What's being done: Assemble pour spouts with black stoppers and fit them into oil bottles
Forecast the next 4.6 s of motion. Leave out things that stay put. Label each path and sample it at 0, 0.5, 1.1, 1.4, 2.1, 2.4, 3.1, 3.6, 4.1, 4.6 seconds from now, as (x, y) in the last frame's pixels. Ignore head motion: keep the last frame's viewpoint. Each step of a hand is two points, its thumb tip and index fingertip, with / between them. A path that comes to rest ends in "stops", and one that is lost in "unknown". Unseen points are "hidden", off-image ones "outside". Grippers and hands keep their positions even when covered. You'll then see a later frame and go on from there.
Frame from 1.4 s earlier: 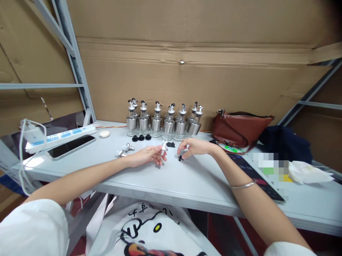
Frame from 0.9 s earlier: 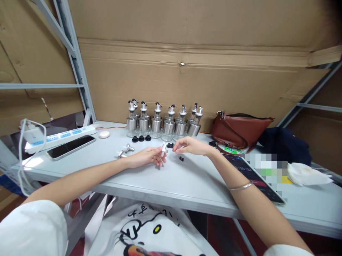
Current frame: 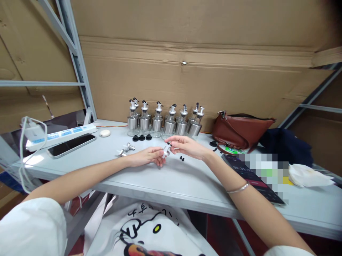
silver pour spout: (166, 150) (167, 150) (167, 149) (171, 135) (169, 130) (169, 135) (165, 138) (164, 140) stops
black rubber stopper: (135, 138) (135, 138) (135, 138) (135, 138) (139, 131) (154, 133) (156, 137) (157, 139) (157, 141) (157, 139)
left hand: (165, 151)/(166, 158) (166, 152)/(167, 158) (166, 150)/(166, 154) (140, 131)/(138, 131) (136, 132)/(135, 132) (153, 129)/(148, 133) (155, 133)/(152, 137) (156, 137)/(152, 141) (156, 137)/(153, 141) (156, 136)/(154, 139)
right hand: (171, 144)/(166, 144) (171, 143)/(165, 147) (170, 141)/(166, 145) (177, 129)/(172, 132) (175, 135)/(174, 131) (173, 140)/(174, 135) (171, 144)/(170, 139) (170, 146)/(169, 141) stops

